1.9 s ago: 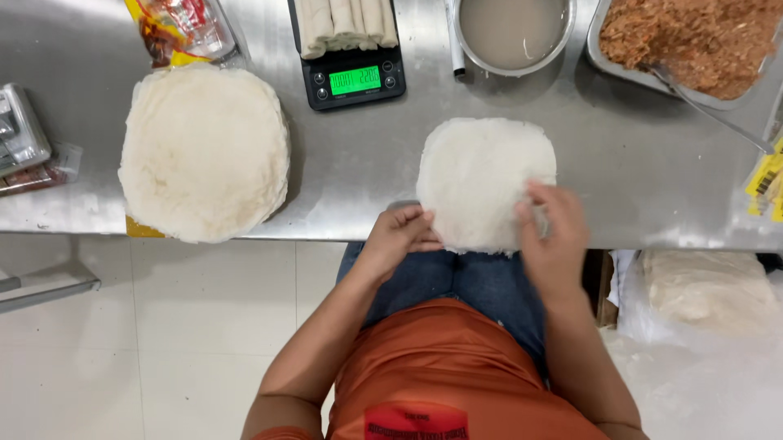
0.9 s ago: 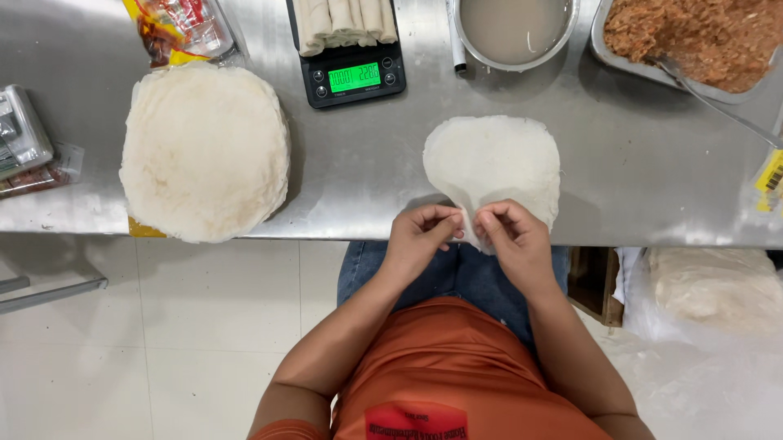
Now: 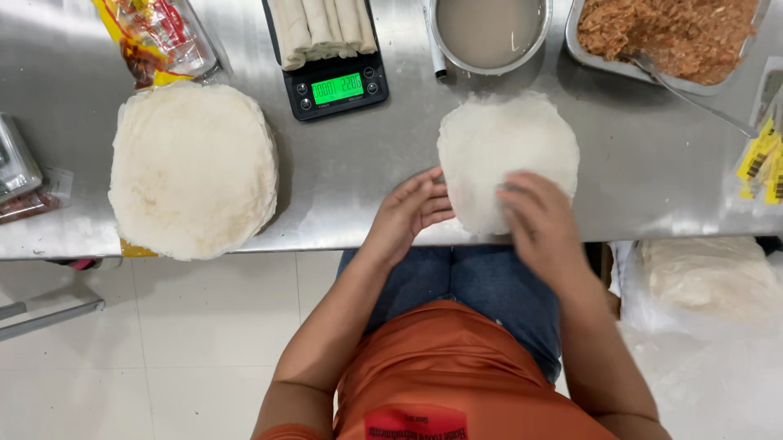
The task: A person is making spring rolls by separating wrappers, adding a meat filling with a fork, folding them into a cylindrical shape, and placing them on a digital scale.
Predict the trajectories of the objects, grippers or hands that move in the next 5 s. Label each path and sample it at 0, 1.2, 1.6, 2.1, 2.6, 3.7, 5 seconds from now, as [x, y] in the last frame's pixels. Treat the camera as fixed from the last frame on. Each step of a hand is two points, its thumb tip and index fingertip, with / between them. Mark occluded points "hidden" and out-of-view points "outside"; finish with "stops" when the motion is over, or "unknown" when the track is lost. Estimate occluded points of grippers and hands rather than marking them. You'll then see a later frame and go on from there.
thin white spring roll wrapper: [508, 161] [508, 187] [514, 190] [509, 199] [483, 211] [524, 211] [469, 177]
thin white spring roll wrapper: [508, 161] [508, 187] [510, 190] [499, 205] [466, 223] [436, 207] [240, 155]
left hand: [429, 186]/[441, 169] [455, 207]/[455, 202] [447, 212]/[451, 216] [456, 225]/[476, 202] [432, 216]/[456, 178] [394, 178]/[386, 183] [426, 214]/[410, 181]
right hand: [508, 208]/[497, 194] [471, 203]/[465, 208] [476, 204]/[485, 211] [481, 232]/[490, 210] [506, 222]/[483, 203] [564, 188]/[563, 193] [537, 193]/[550, 161]

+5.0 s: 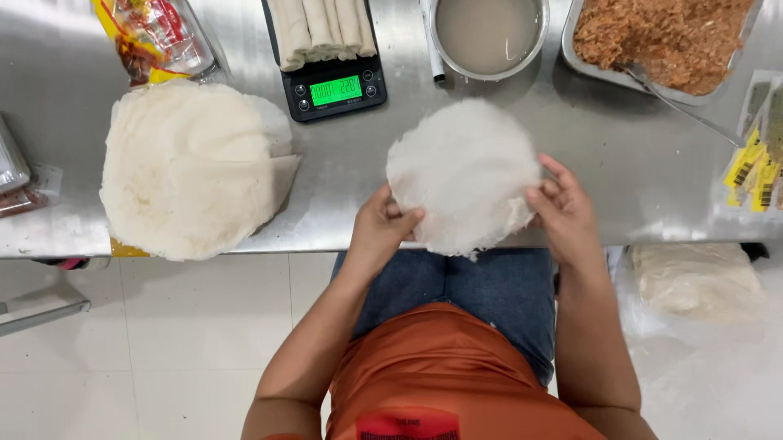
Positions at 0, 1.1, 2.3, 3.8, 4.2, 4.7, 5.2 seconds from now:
thin white spring roll wrapper: [464, 176] [457, 184] [456, 176] [476, 159] [484, 162] [461, 166] [464, 151]
metal fork: [685, 110] [690, 83] [530, 220] [688, 112] stops
left hand: [422, 213]/[405, 180] [454, 267]/[453, 281] [468, 226]/[478, 231] [438, 207]/[449, 196] [459, 202]/[482, 199] [444, 201]/[455, 172] [449, 181]/[457, 170]
right hand: [531, 193]/[544, 161] [688, 90]/[689, 82] [539, 225]/[534, 221] [468, 196]/[443, 194] [513, 197]/[514, 190] [471, 196]/[469, 187] [469, 180]/[464, 168]

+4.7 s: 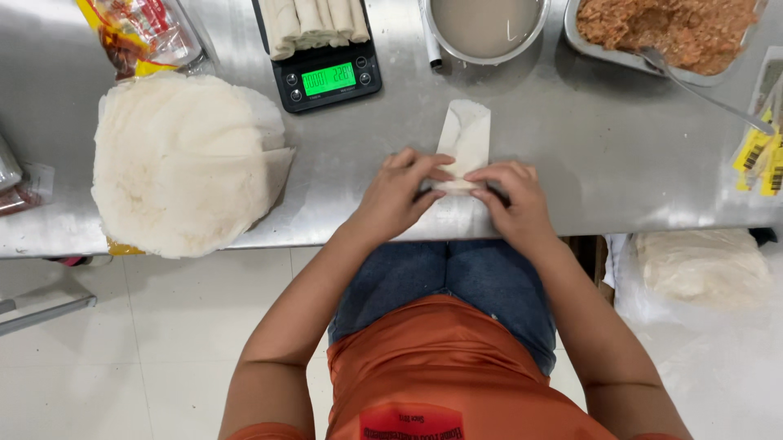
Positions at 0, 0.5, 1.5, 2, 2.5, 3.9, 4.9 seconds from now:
thin white spring roll wrapper: [462, 156] [465, 141] [460, 179] [459, 174] [460, 171] [462, 151] outside
left hand: [445, 193]/[456, 163] [449, 172]/[458, 160] [448, 208]/[457, 192] [446, 196]/[456, 180] [450, 188]/[457, 180] [445, 156]/[447, 152] [411, 177]/[413, 155]
right hand: [472, 187]/[470, 178] [470, 171]/[465, 158] [532, 115]/[503, 54] [477, 167]/[427, 164] [516, 187]/[476, 166] [475, 158]/[471, 141] [325, 13]/outside

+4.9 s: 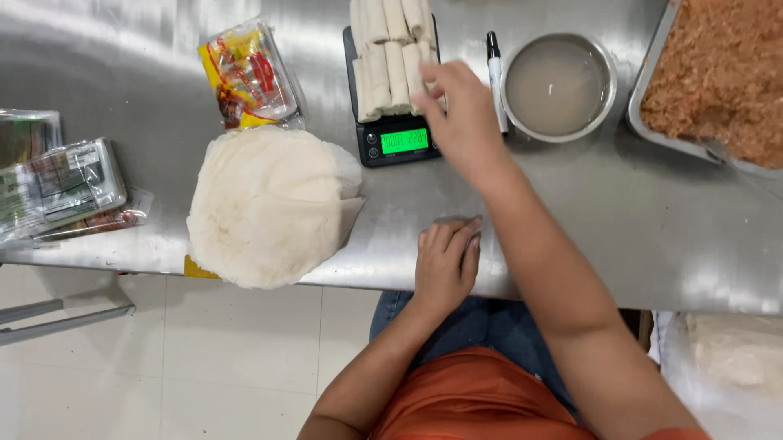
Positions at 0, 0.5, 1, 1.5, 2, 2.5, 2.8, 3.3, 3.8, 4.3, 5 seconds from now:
thin white spring roll wrapper: [426, 67] [450, 94] stops
thin white spring roll wrapper: [306, 196] [306, 196] [370, 209] [507, 251] [529, 242] [505, 240] stops
metal fork: [749, 174] [749, 174] [749, 174] [749, 174] [749, 174] [749, 174] [749, 174] [758, 166] [768, 158] [563, 288] [592, 269]
left hand: [477, 238]/[481, 218] [468, 242]/[473, 227] [379, 243]/[395, 228] [491, 255]/[482, 224] [480, 241]/[478, 222] [471, 240]/[471, 227] [447, 183]/[449, 162] [446, 148]/[451, 127] [509, 323]/[506, 321] [509, 296]/[516, 301] [510, 294]/[522, 294]
right hand: [419, 92]/[426, 82] [522, 190]/[519, 175] [709, 263]/[707, 252] [565, 255]/[579, 215] [590, 244]/[626, 212] [547, 275]/[547, 266] outside outside [775, 161]/[778, 154] [568, 289]/[560, 283] [605, 272]/[600, 262]

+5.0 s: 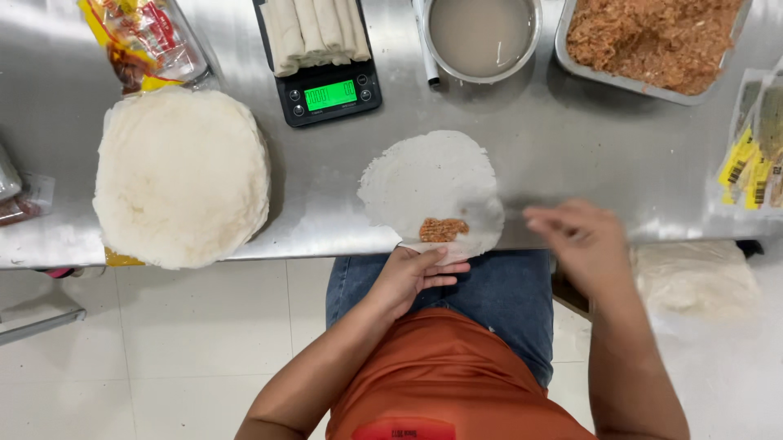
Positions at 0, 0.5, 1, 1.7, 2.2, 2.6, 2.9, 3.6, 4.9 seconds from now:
thin white spring roll wrapper: [432, 194] [431, 194] [431, 195] [423, 180] [427, 178] [447, 177] [451, 179] [437, 176] [438, 198]
metal fork: [520, 211] [697, 106] [512, 224] [667, 92] stops
left hand: [448, 248]/[462, 247] [452, 249]/[466, 250] [445, 244]/[453, 253] [439, 221]/[433, 209] [409, 213]/[407, 193] [427, 228]/[434, 217] [429, 218]/[454, 216] [423, 192]/[428, 192] [432, 232]/[445, 209]
right hand: [537, 215]/[532, 206] [718, 127]/[718, 112] [520, 224]/[517, 221] [459, 226]/[451, 209] [447, 217]/[430, 214] [456, 216]/[434, 217] [478, 219]/[478, 211] [454, 191]/[454, 192] [548, 104]/[511, 58]

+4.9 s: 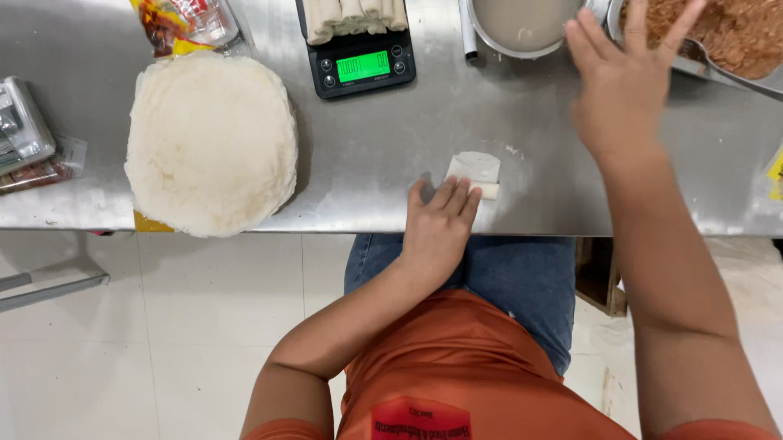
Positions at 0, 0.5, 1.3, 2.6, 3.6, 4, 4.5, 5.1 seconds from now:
thin white spring roll wrapper: [473, 178] [472, 176] [473, 177] [490, 187] [469, 176] hidden hidden hidden
left hand: [460, 214]/[476, 191] [465, 196]/[479, 188] [455, 188]/[460, 175] [478, 192]/[476, 182] [472, 188]/[473, 163] unknown
right hand: [596, 86]/[563, 34] [491, 169]/[454, 164] [485, 192]/[477, 186] [503, 191]/[498, 177] [504, 195]/[497, 178] [406, 277]/[394, 229] [411, 246]/[398, 222] [408, 264]/[388, 249]

